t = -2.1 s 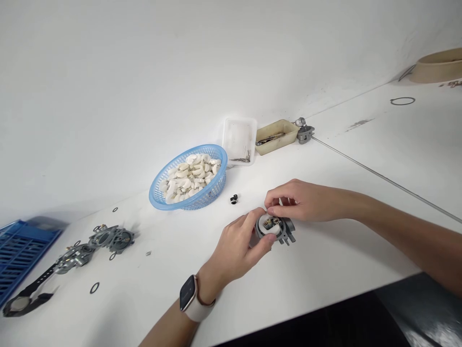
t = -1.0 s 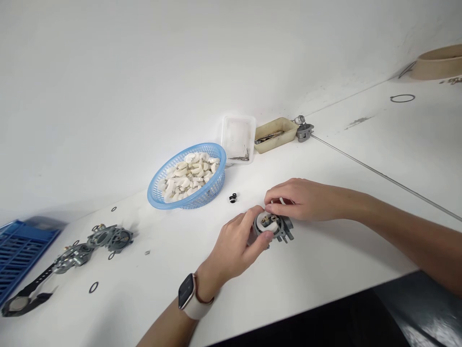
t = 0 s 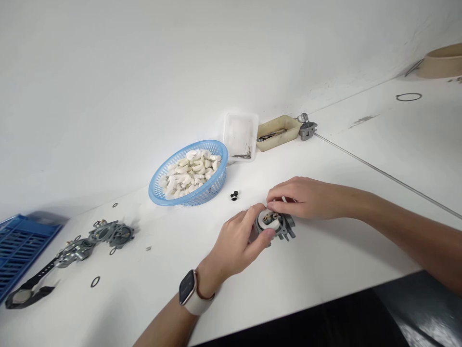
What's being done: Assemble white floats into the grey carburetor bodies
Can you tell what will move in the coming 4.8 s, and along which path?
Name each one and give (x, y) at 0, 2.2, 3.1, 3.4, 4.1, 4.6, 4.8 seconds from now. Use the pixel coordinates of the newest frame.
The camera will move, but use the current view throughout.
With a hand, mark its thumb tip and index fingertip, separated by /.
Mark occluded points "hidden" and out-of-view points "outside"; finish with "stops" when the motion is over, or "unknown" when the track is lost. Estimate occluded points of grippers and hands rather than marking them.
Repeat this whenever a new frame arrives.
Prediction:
left hand: (272, 228)/(269, 212) (273, 236)/(269, 216) (272, 235)/(269, 215) (273, 236)/(270, 216) (277, 241)/(269, 219) stops

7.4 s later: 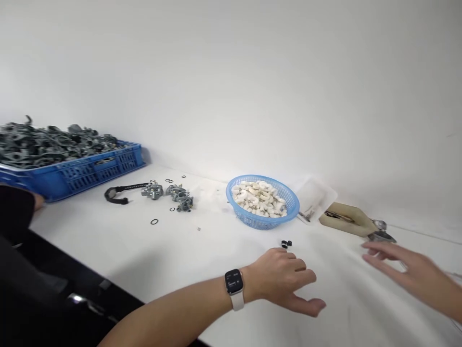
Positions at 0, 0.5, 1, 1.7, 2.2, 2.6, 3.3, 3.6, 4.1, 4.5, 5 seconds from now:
grey carburetor body: (152, 191) (153, 190) (154, 190) (194, 160) (331, 258) (349, 277) (329, 285) (324, 281) (320, 273) (320, 275) (319, 277)
white plastic float: hidden hidden hidden hidden hidden hidden hidden hidden hidden (278, 194) (301, 222)
left hand: (328, 308)/(301, 287) (185, 173)/(180, 173) (157, 189)/(152, 185) (199, 165)/(188, 150) (319, 269)/(334, 255) (324, 287)/(353, 270) (315, 299)/(327, 267) (326, 315)/(328, 254) (324, 291)/(334, 272) unknown

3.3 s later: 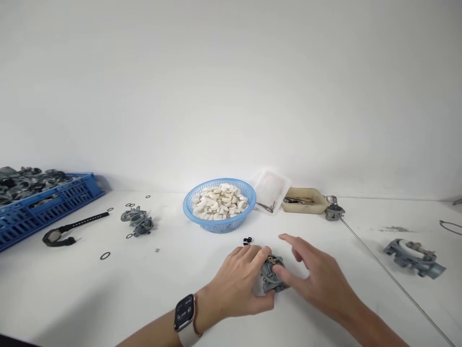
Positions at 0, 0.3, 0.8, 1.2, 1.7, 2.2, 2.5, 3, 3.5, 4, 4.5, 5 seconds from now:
grey carburetor body: (273, 274) (267, 271) (271, 263) (262, 266) (245, 272) (264, 273) (268, 269) (267, 270) (264, 269) (269, 267) (277, 268) (279, 269)
white plastic float: hidden hidden hidden (234, 194) (237, 219) (261, 259) (265, 260) (266, 263) (264, 261) (266, 262) stops
small metal pin: hidden hidden hidden hidden hidden hidden hidden hidden (270, 201) (278, 252) stops
left hand: (266, 291)/(273, 255) (273, 305)/(272, 243) (278, 280)/(284, 258) unknown
right hand: (279, 264)/(281, 239) (288, 221)/(290, 217) (239, 198)/(236, 195) (236, 196)/(232, 195) (245, 227)/(231, 220) (276, 206)/(274, 208) (264, 207)/(266, 204) (264, 210)/(266, 206) (270, 204)/(268, 204) (278, 252)/(279, 254) (277, 251)/(279, 251) (279, 250)/(278, 249)

